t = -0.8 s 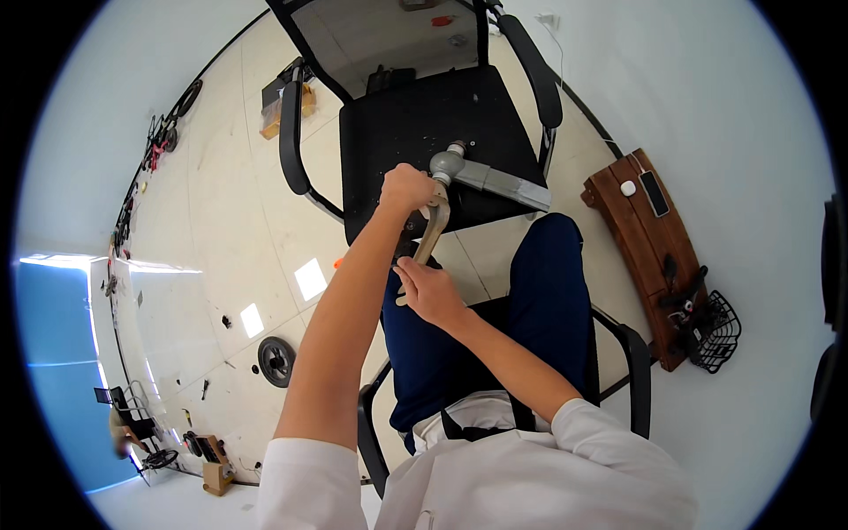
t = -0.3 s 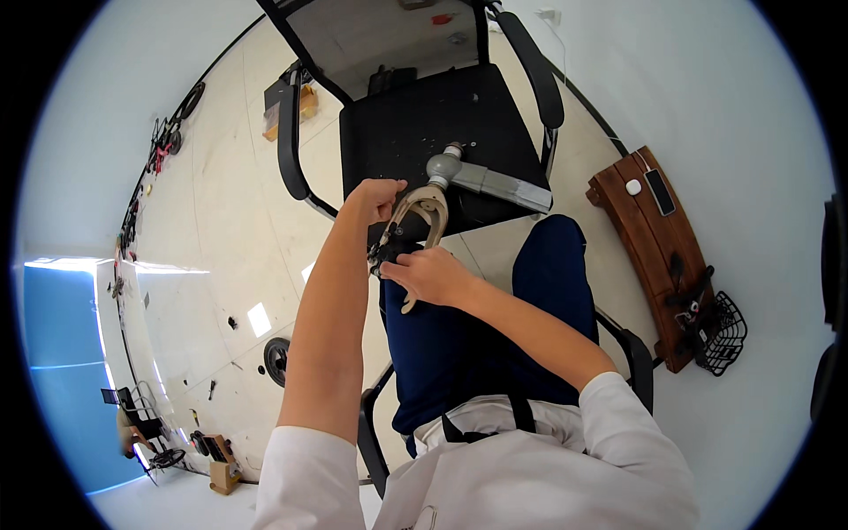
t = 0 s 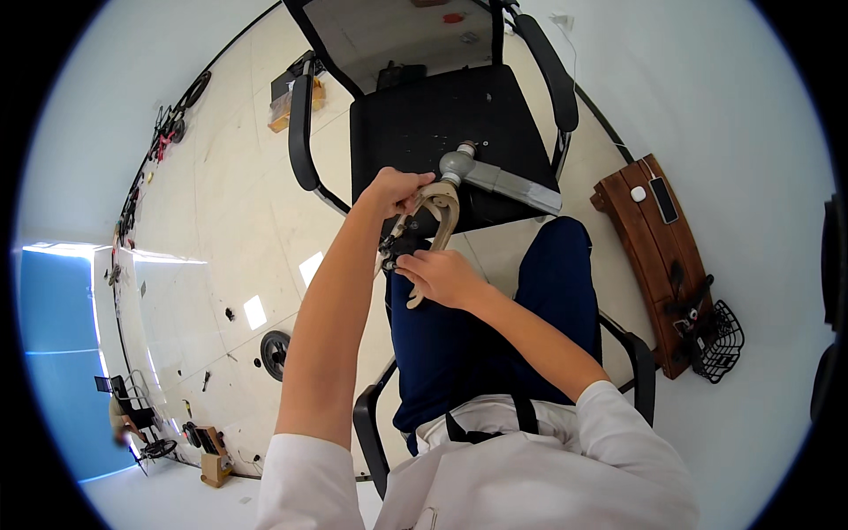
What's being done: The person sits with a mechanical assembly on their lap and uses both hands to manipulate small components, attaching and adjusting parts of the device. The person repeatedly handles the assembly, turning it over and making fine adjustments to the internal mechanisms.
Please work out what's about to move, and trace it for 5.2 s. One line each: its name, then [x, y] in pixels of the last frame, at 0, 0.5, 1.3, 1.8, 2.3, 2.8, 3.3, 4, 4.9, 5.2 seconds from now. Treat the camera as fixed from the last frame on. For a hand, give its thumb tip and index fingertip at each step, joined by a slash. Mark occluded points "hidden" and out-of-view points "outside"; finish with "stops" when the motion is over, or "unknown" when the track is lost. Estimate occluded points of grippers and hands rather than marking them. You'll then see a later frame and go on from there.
thin black cable: hidden [434, 269] [462, 267] [445, 262] [423, 255] [392, 245] [436, 275] [408, 297] [421, 239] [457, 251]
left hand: [429, 175]/[418, 187] [426, 179]/[430, 188] [419, 193]/[426, 191] [408, 203]/[416, 209] [396, 239]/[393, 249] [365, 237]/[366, 246] [354, 246]/[357, 255] [382, 203]/[380, 207] [439, 194]/[432, 183] [447, 189]/[440, 186]
right hand: [403, 274]/[403, 265] [451, 258]/[459, 263] [479, 215]/[483, 223] [433, 243]/[449, 248] [435, 345]/[422, 323] [414, 348]/[397, 322] [459, 299]/[460, 288] [387, 346]/[386, 337] [418, 212]/[422, 218] [466, 200]/[463, 212]

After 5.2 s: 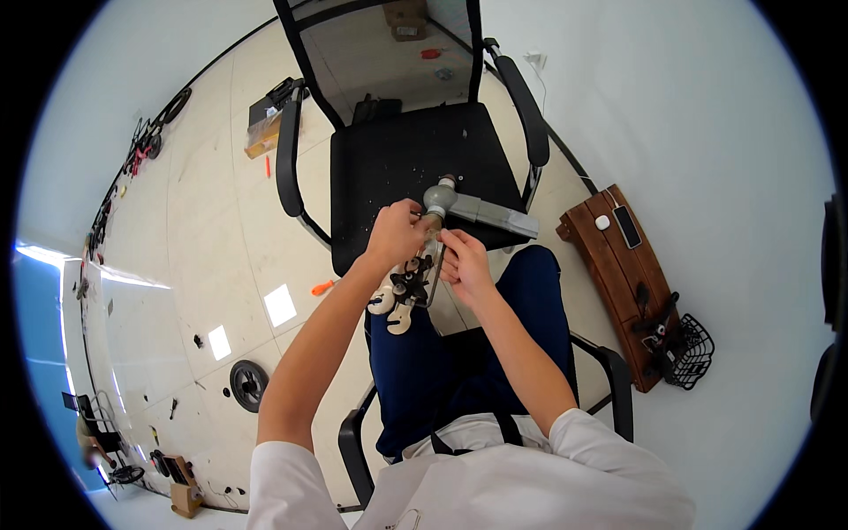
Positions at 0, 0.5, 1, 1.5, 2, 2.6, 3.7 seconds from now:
beige bicycle fork with grey frame tube: [427, 231] [427, 229] [421, 245] [423, 242] [449, 262] [395, 232] [411, 231]
thin black cable: [436, 278] [420, 302] [408, 301] [396, 317] [396, 319] [402, 293] [439, 282]
left hand: [427, 220]/[419, 217] [445, 247]/[450, 237] [424, 235]/[424, 227] [425, 254]/[419, 253] [436, 256]/[426, 264] [356, 226]/[365, 253] [377, 233]/[387, 256]
right hand: [445, 230]/[442, 241] [444, 267]/[443, 271] [421, 296]/[428, 283] [404, 321]/[421, 327] [398, 324]/[411, 331] [416, 292]/[430, 282] [449, 253]/[451, 266]

